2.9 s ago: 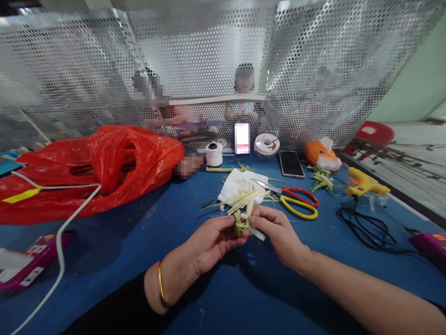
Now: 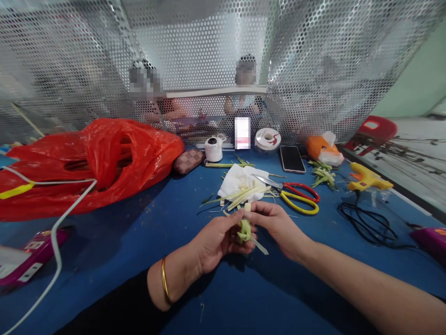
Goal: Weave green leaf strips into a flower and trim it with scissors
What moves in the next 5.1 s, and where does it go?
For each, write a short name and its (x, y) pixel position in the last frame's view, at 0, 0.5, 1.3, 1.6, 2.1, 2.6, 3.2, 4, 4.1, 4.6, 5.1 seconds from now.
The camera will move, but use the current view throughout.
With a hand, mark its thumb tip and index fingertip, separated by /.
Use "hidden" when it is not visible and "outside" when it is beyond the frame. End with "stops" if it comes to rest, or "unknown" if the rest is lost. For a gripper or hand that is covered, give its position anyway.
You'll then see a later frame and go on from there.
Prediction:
woven green leaf flower: (245, 231) (251, 239) (237, 216) (238, 208) (234, 202) (239, 204) (235, 206) (250, 228) (249, 231) (249, 234) (260, 250)
left hand: (245, 213)/(254, 229) (258, 228)/(260, 243) (234, 207)/(240, 215) (241, 211)/(244, 210) (241, 207)/(243, 201) (246, 210)/(246, 213) (237, 203)/(238, 204) (251, 214)/(258, 224) (257, 221)/(261, 231) (260, 236)/(262, 242) (266, 240)/(275, 259)
right hand: (243, 213)/(250, 222) (247, 210)/(255, 219) (253, 217)/(264, 228) (254, 207)/(259, 217) (232, 231)/(230, 230) (231, 227)/(231, 239) (235, 246)/(245, 260) (249, 208)/(250, 213) (247, 212)/(251, 218) (245, 215)/(243, 204) (245, 223)/(249, 233)

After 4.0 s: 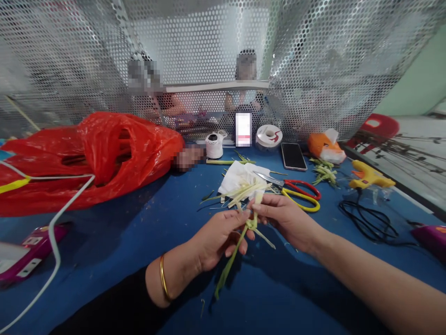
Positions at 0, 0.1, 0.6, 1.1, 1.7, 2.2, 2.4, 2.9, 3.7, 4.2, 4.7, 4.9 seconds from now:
woven green leaf flower: (252, 224) (250, 228) (250, 230) (262, 246) (268, 266) (262, 246) (264, 250) (262, 248) (259, 243) (250, 220) (236, 201) (240, 206)
left hand: (253, 211)/(259, 221) (259, 218)/(262, 227) (262, 233)/(264, 239) (268, 236)/(276, 256) (280, 264)/(291, 285) (267, 233)/(278, 251) (270, 244)/(277, 259) (270, 242)/(279, 254) (269, 238)/(265, 251) (257, 218)/(260, 220) (243, 203)/(245, 194) (249, 209)/(249, 201)
right hand: (251, 204)/(251, 210) (249, 209)/(252, 215) (247, 211)/(244, 201) (246, 220)/(250, 229) (245, 215)/(251, 223) (250, 207)/(255, 218) (249, 213)/(258, 222) (250, 204)/(252, 214) (251, 206)/(260, 214) (262, 186)/(259, 192) (240, 224)/(241, 233) (239, 226)/(244, 240)

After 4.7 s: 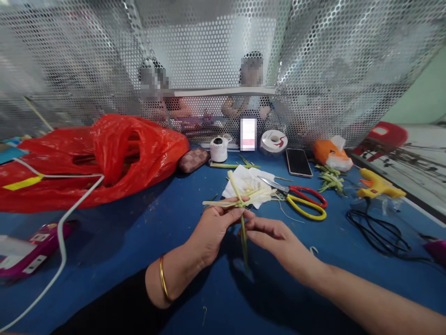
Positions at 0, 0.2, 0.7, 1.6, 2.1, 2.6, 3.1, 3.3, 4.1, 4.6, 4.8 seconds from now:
woven green leaf flower: (241, 206) (245, 211) (244, 212) (247, 218) (243, 217) (252, 229) (256, 238) (256, 235) (265, 259) (259, 238) (247, 219)
left hand: (249, 208)/(250, 199) (254, 214)/(254, 206) (250, 214)/(250, 203) (254, 217)/(254, 219) (253, 213)/(249, 220) (258, 220)/(261, 230) (265, 236)/(263, 245) (266, 236)/(264, 245) (273, 258)/(280, 272) (266, 236)/(268, 244) (251, 215)/(250, 222)
right hand: (246, 230)/(246, 238) (244, 231)/(249, 246) (244, 237)/(257, 252) (257, 232)/(264, 247) (252, 234)/(256, 248) (255, 211)/(257, 218) (255, 214)/(260, 222) (258, 207)/(261, 215) (252, 225)/(263, 239) (260, 207)/(259, 213) (268, 200)/(267, 206)

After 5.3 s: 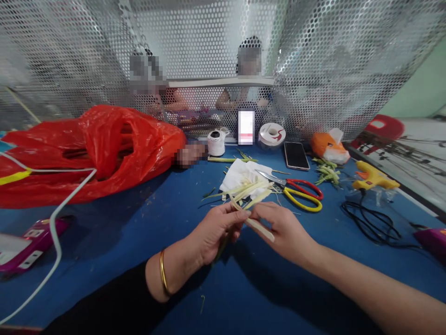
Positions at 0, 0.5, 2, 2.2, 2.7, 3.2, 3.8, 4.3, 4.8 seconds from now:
woven green leaf flower: (244, 214) (244, 211) (239, 211) (242, 212) (240, 214) (245, 207) (248, 209) (244, 203) (245, 208)
left hand: (250, 211)/(243, 215) (250, 209)/(243, 210) (249, 206)/(242, 211) (254, 210)/(246, 215) (252, 209)/(241, 211) (252, 207)/(245, 211) (252, 212)/(248, 214) (246, 203)/(253, 206) (248, 206)/(254, 210)
right hand: (247, 219)/(255, 230) (254, 214)/(258, 224) (252, 211)/(257, 221) (247, 215)/(247, 222) (248, 215)/(251, 225) (251, 214)/(253, 208) (254, 212)/(253, 217) (252, 210)/(250, 213) (253, 210)/(245, 204)

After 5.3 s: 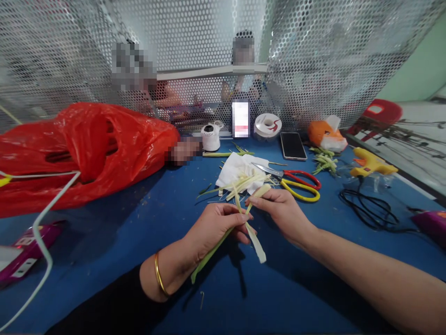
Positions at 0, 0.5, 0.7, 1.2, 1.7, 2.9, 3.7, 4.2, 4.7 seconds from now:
woven green leaf flower: (245, 217) (230, 193) (234, 194) (232, 204) (230, 201) (251, 208) (255, 238) (230, 206) (237, 210)
left hand: (254, 216)/(253, 219) (236, 198)/(238, 191) (238, 198)/(239, 191) (240, 204)/(236, 201) (239, 199)/(238, 195) (255, 215)/(256, 200) (263, 227)/(264, 238) (234, 196)/(241, 193) (244, 204)/(246, 199)
right hand: (247, 200)/(249, 205) (245, 202)/(245, 206) (231, 223)/(231, 230) (229, 231)/(238, 248) (232, 221)/(237, 236) (263, 187)/(264, 189) (249, 213)/(250, 216) (243, 234)/(238, 239) (233, 242)/(224, 236)

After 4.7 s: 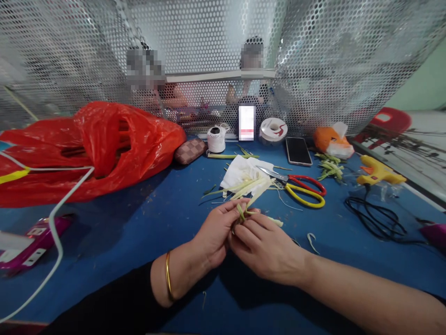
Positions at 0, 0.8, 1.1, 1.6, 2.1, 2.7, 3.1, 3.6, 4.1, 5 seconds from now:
left hand: (250, 205)/(252, 201) (244, 203)/(251, 204) (245, 207)/(251, 208) (248, 205)/(251, 206) (253, 206)/(257, 205) (250, 209)/(254, 213) (243, 208)/(249, 202) (248, 204)/(242, 196) (252, 207)/(248, 199) (255, 213)/(247, 204)
right hand: (237, 243)/(229, 236) (259, 209)/(248, 206) (259, 222)/(245, 214) (250, 209)/(253, 216) (248, 207)/(254, 209) (252, 210)/(252, 214) (258, 211)/(245, 206) (256, 211)/(246, 204) (253, 204)/(252, 211) (251, 207)/(258, 219)

